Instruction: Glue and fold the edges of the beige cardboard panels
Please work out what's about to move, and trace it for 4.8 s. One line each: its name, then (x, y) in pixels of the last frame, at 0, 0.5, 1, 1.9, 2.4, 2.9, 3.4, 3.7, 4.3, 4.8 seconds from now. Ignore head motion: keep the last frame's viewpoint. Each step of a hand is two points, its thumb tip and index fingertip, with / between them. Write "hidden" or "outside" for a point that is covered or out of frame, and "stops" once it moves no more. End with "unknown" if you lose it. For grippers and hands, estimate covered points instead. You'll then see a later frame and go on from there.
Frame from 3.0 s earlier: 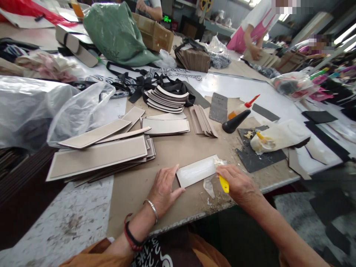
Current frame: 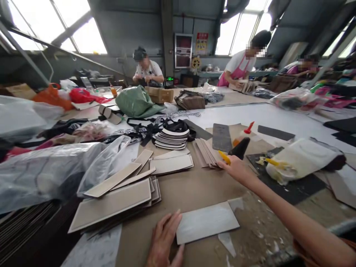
yellow glue brush: (227, 159) (218, 160) (226, 161) outside (251, 243) (215, 219) (212, 219) (210, 221) (207, 220) (207, 222)
beige cardboard strip: hidden hidden (222, 160) outside (226, 236) (199, 223) stops
right hand: (219, 161)/(224, 163) (216, 162)/(220, 164) (225, 162)/(227, 165) outside/(231, 252) (242, 252)/(235, 229) (213, 230)/(208, 217) stops

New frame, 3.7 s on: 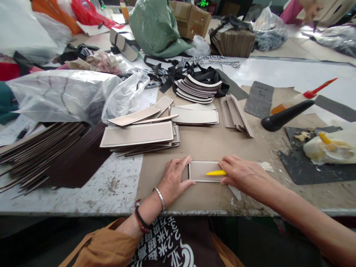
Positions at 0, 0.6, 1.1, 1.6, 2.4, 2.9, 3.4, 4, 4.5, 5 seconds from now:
yellow glue brush: (225, 173) (221, 171) (221, 173) (221, 173) (227, 171) (266, 177) (252, 173) (252, 175) (248, 177) (258, 180)
beige cardboard strip: (214, 171) (212, 171) (212, 171) (213, 171) (214, 171) (222, 172) (218, 172) stops
left hand: (193, 182)/(191, 156) (194, 182)/(194, 161) (193, 181)/(191, 159) (195, 182)/(197, 166) (193, 182)/(196, 171) (193, 181)/(197, 171) (193, 181)/(197, 171) (193, 181)/(197, 170) (215, 196)/(204, 170) (222, 204)/(224, 170)
right hand: (225, 179)/(222, 170) (224, 178)/(222, 170) (224, 179)/(222, 170) (224, 179)/(222, 170) (226, 178)/(224, 167) (254, 177)/(249, 167) (243, 180)/(238, 164) (244, 178)/(238, 164) (243, 178)/(238, 164) (254, 177)/(248, 162)

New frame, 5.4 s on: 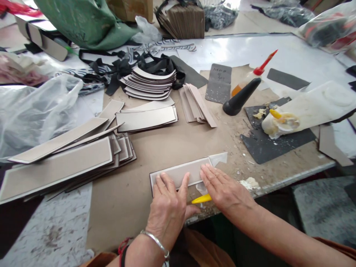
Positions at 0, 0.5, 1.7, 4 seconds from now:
yellow glue brush: (210, 197) (224, 163) (197, 169) hidden
white dark-edged panel: (182, 174) (184, 176) (145, 197) (4, 187)
beige cardboard strip: (182, 174) (184, 176) (145, 197) (4, 187)
left hand: (191, 212)/(188, 173) (188, 199)/(176, 173) (97, 207)/(115, 200) unknown
right hand: (210, 184)/(200, 173) (215, 167)/(212, 164) (178, 178)/(198, 185) unknown

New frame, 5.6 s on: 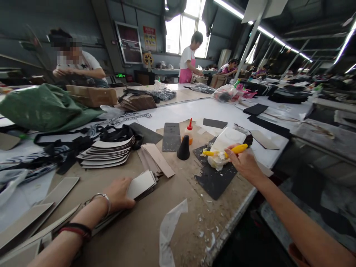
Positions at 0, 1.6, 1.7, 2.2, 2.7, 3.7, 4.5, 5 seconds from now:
yellow glue brush: (227, 151) (239, 155) (239, 155) (224, 173) (188, 264) (179, 232) outside (187, 243)
stack of white panels: (133, 189) hidden (131, 215) stops
white dark-edged panel: hidden hidden hidden (156, 244) (136, 264) stops
right hand: (226, 149)/(227, 152) (235, 151)/(235, 154) (236, 151)/(234, 154) (224, 174)/(222, 175) outside/(165, 259) (172, 231)/(172, 228) outside (175, 238)/(177, 235)

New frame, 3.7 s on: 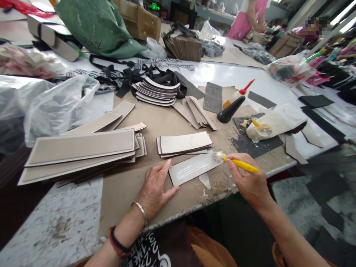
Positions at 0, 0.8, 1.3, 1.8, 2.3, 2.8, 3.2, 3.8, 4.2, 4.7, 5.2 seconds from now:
yellow glue brush: (236, 162) (211, 183) (246, 169) (246, 176) (215, 181) (209, 176) (212, 180) (249, 159) (237, 178) (218, 181) (225, 171)
right hand: (230, 161)/(227, 159) (201, 180)/(195, 178) (235, 164)/(233, 164) (234, 170)/(231, 170) (208, 178)/(204, 177) (199, 173)/(197, 176) (206, 175)/(203, 176) (239, 154)/(239, 157) (226, 173)/(224, 176) (206, 178)/(204, 180) (214, 166)/(212, 168)

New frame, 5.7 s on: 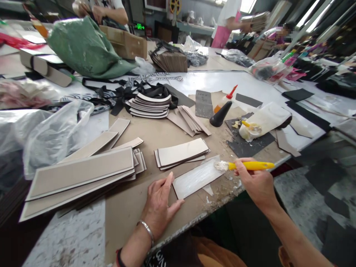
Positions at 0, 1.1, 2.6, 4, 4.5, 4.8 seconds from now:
yellow glue brush: (245, 165) (208, 126) (229, 178) (206, 173) stops
beige cardboard strip: hidden hidden (212, 182) (196, 178) stops
left hand: (179, 198)/(173, 174) (174, 195)/(174, 173) (184, 198)/(179, 173) (179, 196)/(172, 175) (179, 195)/(177, 179) (179, 196)/(179, 182)
right hand: (236, 161)/(236, 163) (209, 129)/(212, 129) (225, 189)/(222, 176) (208, 179)/(204, 171) (208, 180)/(207, 173) (208, 180)/(206, 173)

